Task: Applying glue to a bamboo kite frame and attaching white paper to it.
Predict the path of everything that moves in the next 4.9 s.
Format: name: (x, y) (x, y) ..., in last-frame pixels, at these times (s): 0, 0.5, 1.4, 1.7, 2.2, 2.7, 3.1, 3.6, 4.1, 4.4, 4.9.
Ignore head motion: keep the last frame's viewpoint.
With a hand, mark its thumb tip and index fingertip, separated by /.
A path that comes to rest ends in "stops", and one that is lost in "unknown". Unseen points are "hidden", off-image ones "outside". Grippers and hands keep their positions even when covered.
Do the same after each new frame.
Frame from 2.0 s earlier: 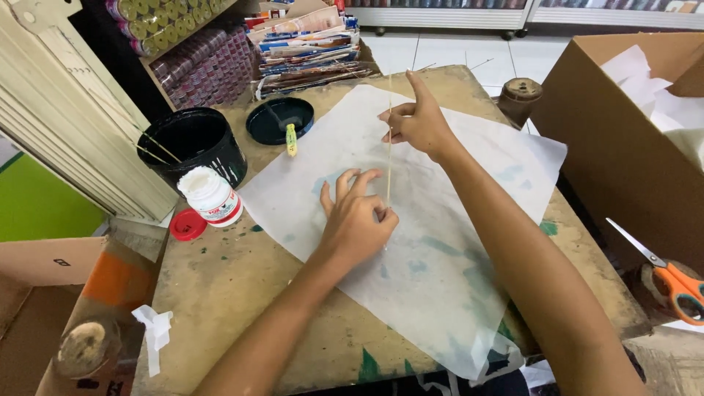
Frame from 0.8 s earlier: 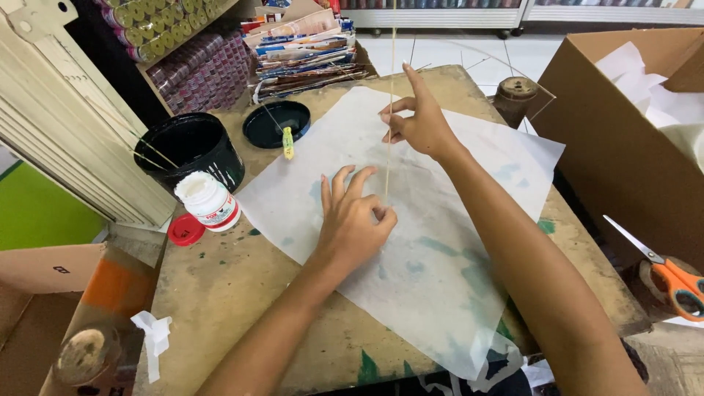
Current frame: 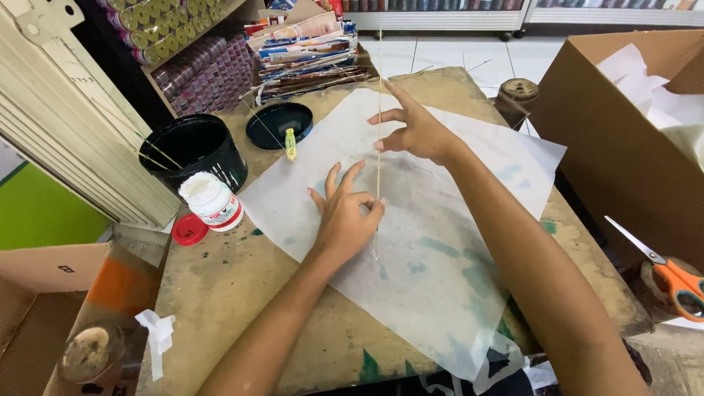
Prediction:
bamboo kite frame: (380, 141) (374, 133) (384, 151) (389, 163) stops
left hand: (381, 203)/(379, 215) (371, 203)/(371, 212) (389, 207)/(382, 227) (398, 208)/(391, 216) (390, 207)/(387, 214) (389, 209)/(387, 210) (391, 214)/(388, 212) (388, 211)/(386, 209) (384, 206)/(381, 205) (375, 193)/(369, 197) (343, 174)/(341, 165)
right hand: (376, 151)/(387, 85) (378, 155)/(371, 80) (376, 128)/(390, 73) (384, 142)/(390, 98) (389, 139)/(395, 104) (384, 149)/(392, 107) (387, 157)/(391, 117) (382, 155)/(389, 115) (388, 144)/(394, 105) (389, 122)/(400, 87) (386, 118)/(392, 88)

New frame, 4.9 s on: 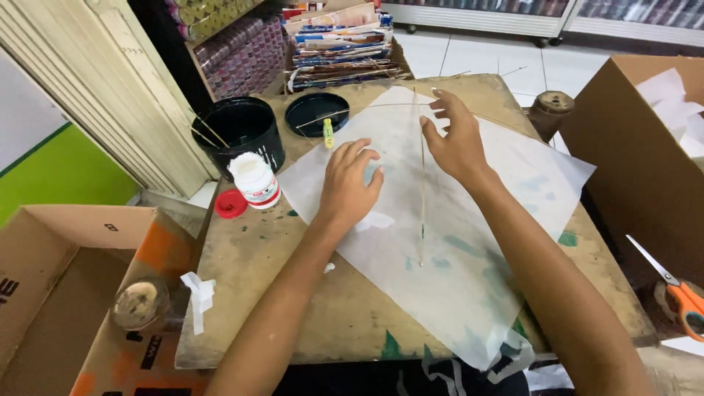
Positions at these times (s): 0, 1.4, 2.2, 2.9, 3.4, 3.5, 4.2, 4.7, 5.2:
white glue jar with red label: (255, 181) (254, 179) (338, 177) (345, 197) (346, 196) (347, 196) (341, 192) stops
left hand: (378, 169)/(377, 160) (267, 189)/(236, 169) (339, 197)/(327, 161) (341, 215)/(344, 183) (344, 214)/(347, 182) (344, 215)/(347, 183) (339, 210)/(332, 174) stops
right hand: (425, 119)/(434, 92) (310, 177)/(297, 144) (386, 204)/(367, 175) (376, 239)/(354, 214) (372, 238)/(349, 214) (372, 238)/(349, 214) (370, 231)/(349, 198) (366, 236)/(347, 198) (366, 230)/(348, 201)

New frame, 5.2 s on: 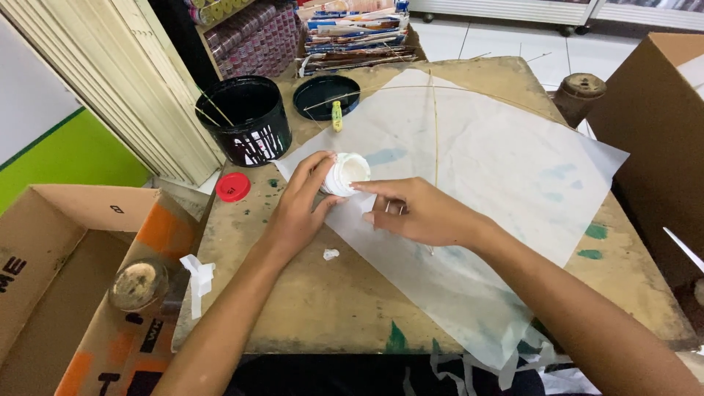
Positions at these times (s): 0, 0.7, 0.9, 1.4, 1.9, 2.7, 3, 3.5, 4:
bamboo kite frame: (436, 148) (436, 148) (436, 148) (451, 136) (460, 132) (464, 137) (456, 140) (448, 134) (486, 121)
white glue jar with red label: (345, 176) (316, 167) (314, 160) stops
left hand: (342, 194)/(336, 157) (319, 177)/(295, 146) (308, 174)/(275, 138) (346, 203)/(353, 181) (389, 203)/(390, 181) (413, 185)/(413, 165) (404, 183)/(407, 169) (374, 188)/(374, 175) (420, 215)/(421, 191)
right hand: (370, 215)/(352, 185) (403, 179)/(382, 139) (444, 197)/(404, 152) (447, 187)/(425, 152) (445, 187)/(436, 141) (456, 203)/(440, 148) (445, 208)/(425, 154) (433, 205)/(417, 148) (441, 167)/(456, 114)

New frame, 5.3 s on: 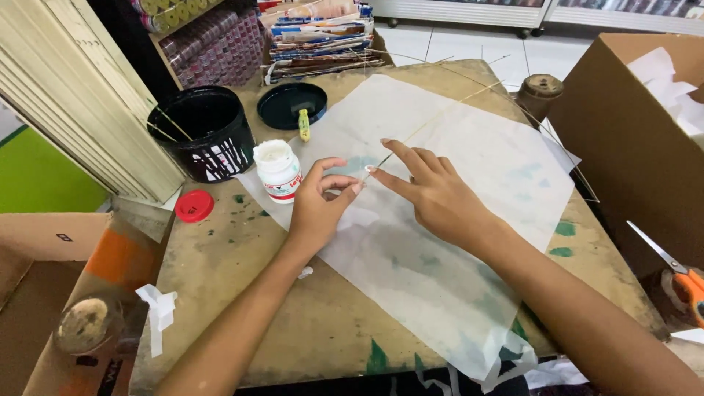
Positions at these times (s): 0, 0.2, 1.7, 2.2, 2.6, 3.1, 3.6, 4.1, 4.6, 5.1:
bamboo kite frame: (427, 124) (421, 128) (427, 135) (430, 139) (427, 140) (427, 139) (427, 138) (428, 139) (429, 141) (433, 147)
left hand: (358, 187)/(346, 163) (357, 188)/(345, 165) (358, 195)/(346, 171) (363, 201)/(354, 175) (363, 198)/(353, 174) (360, 199)/(349, 174) (356, 199)/(344, 176) (358, 199)/(344, 177) (358, 199)/(346, 178) (365, 210)/(361, 185)
right hand: (417, 179)/(375, 176) (415, 182)/(372, 179) (430, 182)/(394, 171) (427, 189)/(390, 180) (430, 181)/(390, 176) (430, 183)/(404, 167) (422, 185)/(400, 171) (428, 189)/(403, 177) (427, 193)/(398, 179) (425, 201)/(383, 194)

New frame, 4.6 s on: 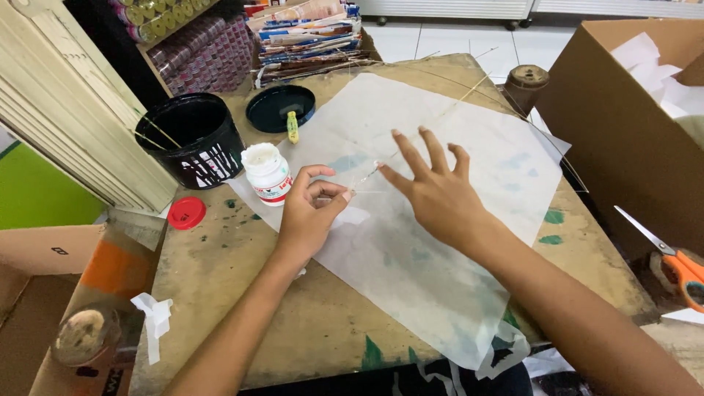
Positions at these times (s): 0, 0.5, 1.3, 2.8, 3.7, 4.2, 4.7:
bamboo kite frame: (415, 135) (419, 140) (417, 135) (421, 141) (425, 143) (426, 142) (433, 149)
left hand: (348, 196)/(335, 176) (355, 207)/(350, 181) (349, 197)/(339, 174) (351, 205)/(349, 184) (360, 212)/(358, 191) (390, 233)/(386, 204) (399, 245)/(395, 207)
right hand: (417, 187)/(387, 174) (414, 194)/(372, 189) (417, 191)/(379, 179) (398, 193)/(405, 171) (436, 180)/(408, 160) (436, 188)/(408, 158) (469, 175)/(427, 154)

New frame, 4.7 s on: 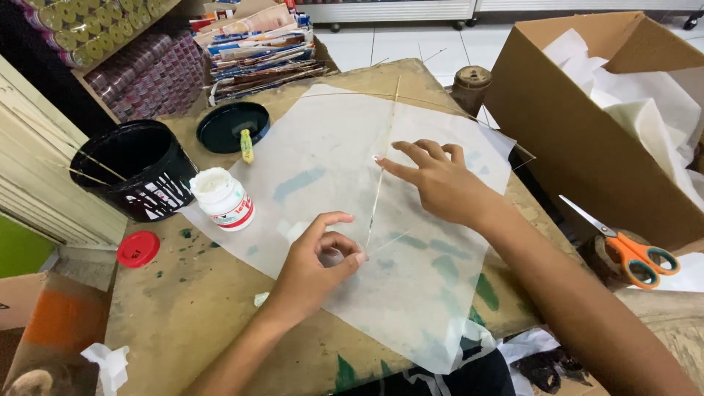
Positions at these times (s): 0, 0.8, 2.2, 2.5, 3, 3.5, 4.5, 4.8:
left hand: (361, 259)/(354, 221) (351, 254)/(346, 220) (337, 242)/(331, 214) (340, 244)/(332, 214) (336, 242)/(329, 213) (334, 241)/(327, 211) (340, 246)/(334, 216) (339, 248)/(334, 215)
right hand: (424, 180)/(382, 164) (424, 176)/(386, 170) (416, 177)/(383, 177) (404, 186)/(365, 184) (399, 192)/(364, 198) (402, 182)/(373, 186) (414, 169)/(381, 167) (405, 172)/(375, 176)

